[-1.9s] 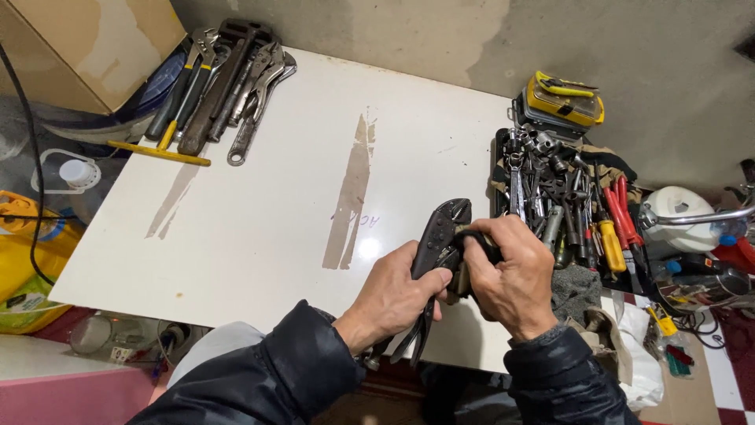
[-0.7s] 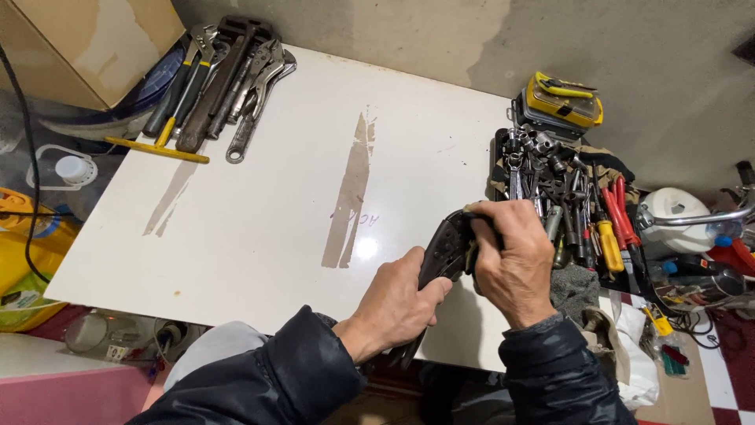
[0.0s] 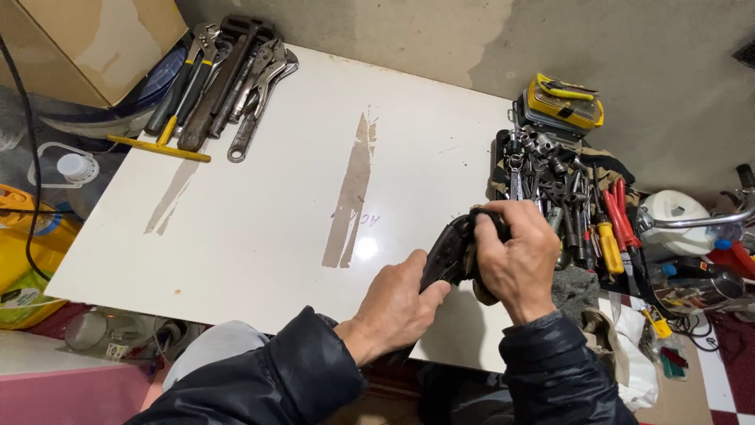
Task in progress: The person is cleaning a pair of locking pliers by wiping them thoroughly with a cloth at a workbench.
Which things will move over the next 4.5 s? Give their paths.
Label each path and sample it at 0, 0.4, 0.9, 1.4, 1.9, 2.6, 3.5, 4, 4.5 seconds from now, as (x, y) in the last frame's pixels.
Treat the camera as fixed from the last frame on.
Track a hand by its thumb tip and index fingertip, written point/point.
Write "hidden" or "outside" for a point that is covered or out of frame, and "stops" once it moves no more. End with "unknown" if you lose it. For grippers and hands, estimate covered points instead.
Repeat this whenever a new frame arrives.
dark camouflage cloth: (483, 248) (483, 248) (473, 241) (469, 247) (473, 253) (473, 270) (476, 251) stops
left hand: (446, 283)/(425, 286) (446, 283)/(422, 288) (441, 282)/(419, 285) (443, 278)/(426, 284) (445, 270)/(440, 281) (449, 270)/(444, 275) (448, 272)/(444, 278) (448, 273)/(444, 279) (442, 275)/(438, 282)
right hand: (485, 213)/(485, 211) (487, 214)/(486, 215) (467, 222)/(463, 219) (466, 233)/(463, 229) (466, 228)/(464, 220) (466, 230)/(467, 219) (474, 235)/(465, 226) (468, 227)/(462, 222) (466, 222)/(464, 215)

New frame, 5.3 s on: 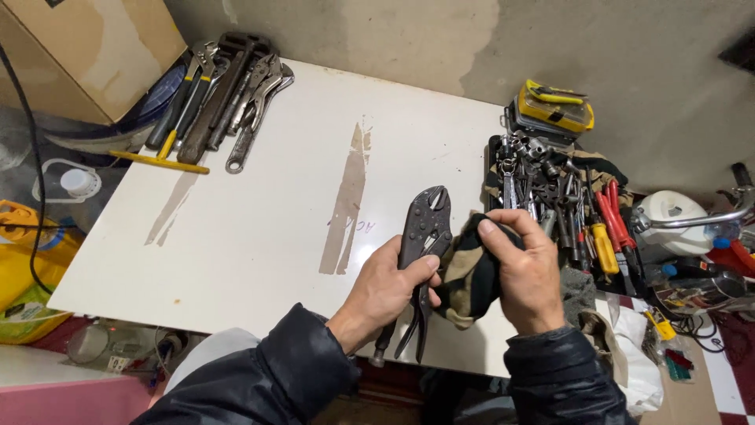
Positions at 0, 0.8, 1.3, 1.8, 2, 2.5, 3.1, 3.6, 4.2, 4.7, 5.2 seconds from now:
black locking pliers: (415, 255) (417, 261) (418, 260) (419, 261) (420, 261) (417, 262) (416, 263) (421, 264) stops
dark camouflage cloth: (471, 272) (456, 261) (454, 263) (456, 264) (460, 266) (457, 263) (454, 268) (463, 271) (465, 271) (459, 254) (458, 255)
left hand: (437, 260)/(433, 264) (439, 271)/(432, 274) (440, 273)/(434, 274) (443, 271)/(436, 273) (441, 272)/(433, 274) (437, 275)/(432, 276) (435, 275)/(430, 272) (447, 278)/(438, 274) (452, 281)/(439, 276) (439, 283)/(434, 283) (439, 279)/(433, 275)
right hand: (475, 223)/(477, 216) (439, 243)/(442, 235) (446, 248)/(442, 240) (453, 238)/(446, 232) (463, 229)/(458, 225) (453, 240)/(445, 238) (447, 245)/(438, 242) (462, 234)/(454, 226) (460, 227)/(460, 218) (451, 233)/(443, 227) (455, 229)/(451, 228)

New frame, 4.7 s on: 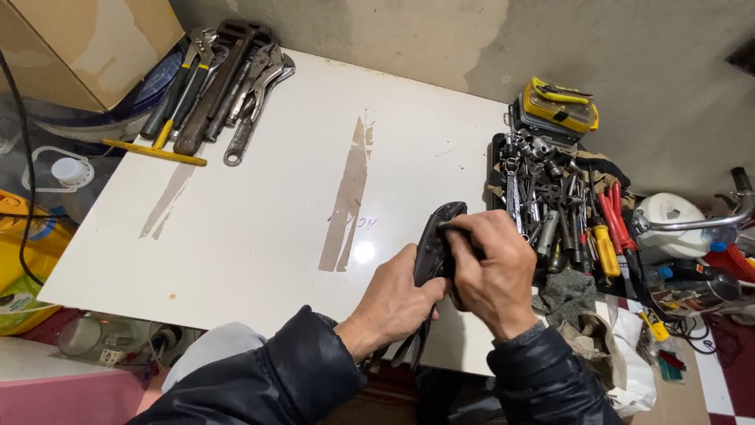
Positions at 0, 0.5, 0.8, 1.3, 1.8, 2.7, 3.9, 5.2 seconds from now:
dark camouflage cloth: (464, 254) (463, 255) (449, 252) (435, 257) (444, 246) (465, 244) (442, 259) (435, 244)
left hand: (443, 283)/(437, 283) (442, 279)/(436, 274) (430, 277)/(425, 282) (430, 284)/(427, 281) (425, 284)/(423, 283) (430, 284)/(425, 287) (418, 289)/(417, 287) (423, 293)/(429, 277)
right hand: (455, 231)/(448, 226) (460, 228)/(457, 227) (439, 236)/(436, 234) (431, 247)/(426, 246) (437, 234)/(432, 230) (456, 224)/(451, 218) (429, 248)/(424, 245) (424, 245)/(424, 227)

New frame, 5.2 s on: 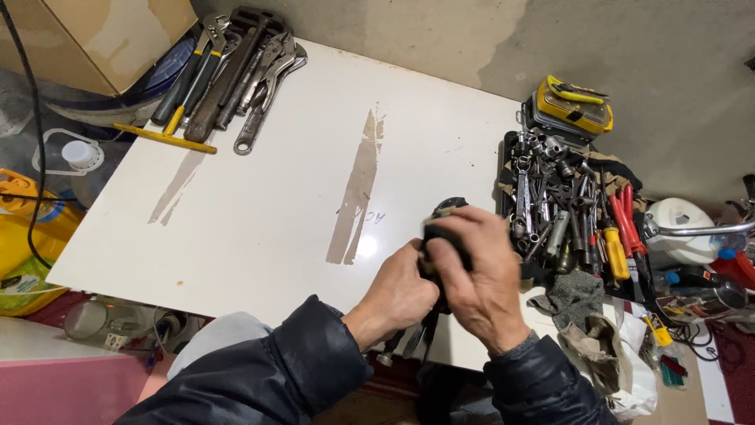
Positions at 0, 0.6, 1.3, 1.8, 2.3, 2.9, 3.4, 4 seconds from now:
dark camouflage cloth: (446, 238) (510, 224) (461, 222) (445, 232) (454, 229) (458, 228) (466, 227) (483, 226)
left hand: (432, 287)/(438, 272) (451, 284)/(449, 269) (457, 284)/(454, 274) (442, 275)/(446, 263) (454, 272)/(453, 260) (455, 273)/(457, 258) (453, 275)/(457, 255) (456, 281)/(462, 258)
right hand: (435, 239)/(435, 220) (498, 212)/(545, 193) (457, 237)/(462, 218) (439, 251)/(444, 242) (456, 235)/(453, 220) (453, 235)/(454, 227) (470, 224)/(467, 213) (484, 210)/(486, 197)

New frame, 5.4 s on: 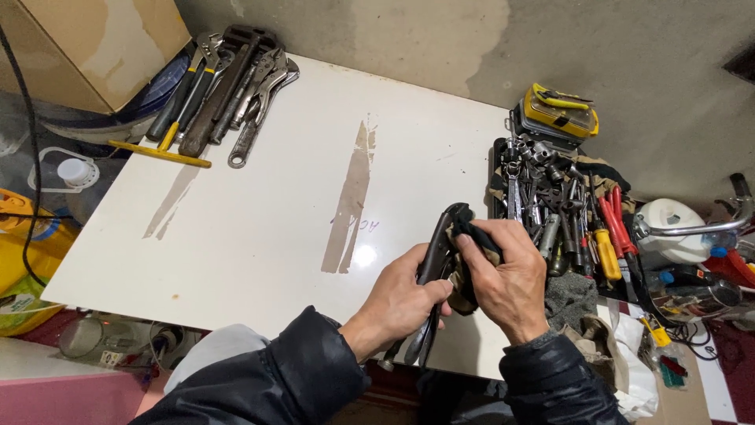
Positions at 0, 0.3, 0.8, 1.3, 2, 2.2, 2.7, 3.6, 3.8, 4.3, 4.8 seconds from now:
dark camouflage cloth: (471, 249) (462, 250) (462, 249) (462, 249) (454, 246) (455, 249) (462, 249) (464, 244) (450, 241) (481, 247) (470, 245)
left hand: (451, 282)/(456, 262) (444, 284)/(449, 263) (444, 284)/(449, 265) (446, 285)/(450, 268) (439, 286)/(449, 264) (436, 290)/(444, 266) (440, 293)/(453, 274) (436, 304)/(456, 262) (431, 296)/(447, 279) (443, 294)/(455, 263) (442, 293)/(453, 257)
right hand: (465, 236)/(467, 224) (451, 236)/(451, 218) (454, 233)/(456, 214) (455, 237)/(454, 222) (450, 239)/(447, 227) (451, 238)/(451, 226) (455, 232)/(461, 220) (460, 227)/(464, 217) (447, 245)/(449, 228) (490, 217)/(495, 209) (464, 231)/(465, 228)

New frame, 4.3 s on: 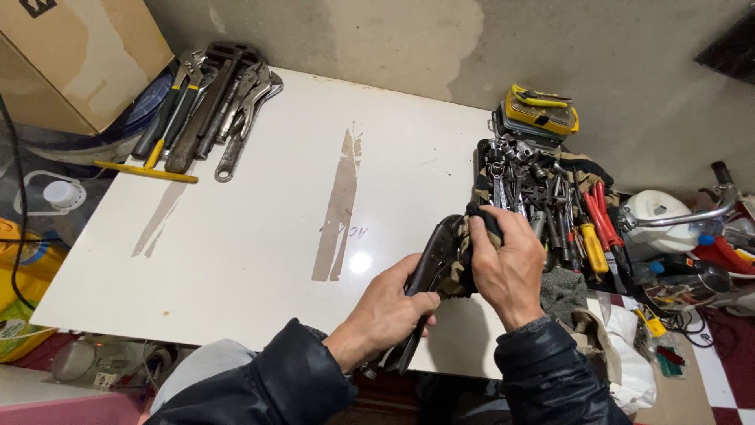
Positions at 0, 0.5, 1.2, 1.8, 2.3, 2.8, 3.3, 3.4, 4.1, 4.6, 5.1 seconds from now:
black locking pliers: (422, 281) (421, 281) (418, 268) (419, 265) (412, 261) (414, 259) (417, 264) stops
dark camouflage cloth: (470, 249) (457, 247) (470, 263) (460, 267) (458, 260) (446, 250) (448, 248) (446, 255) (450, 257) (442, 259) (445, 268)
left hand: (433, 297)/(444, 266) (432, 296)/(442, 260) (435, 282)/(437, 273) (423, 303)/(407, 241) (435, 291)/(414, 242) (435, 278)/(412, 245) (430, 290)/(413, 250) (424, 293)/(413, 250) (425, 296)/(415, 256) (419, 293)/(416, 252) (426, 290)/(414, 254)
right hand: (476, 219)/(481, 211) (451, 234)/(452, 230) (460, 235)/(459, 228) (447, 243)/(451, 228) (456, 241)/(454, 218) (440, 244)/(442, 225) (445, 246)/(446, 229) (444, 252)/(444, 234) (441, 252)/(446, 236) (435, 251)/(440, 242) (442, 252)/(443, 236)

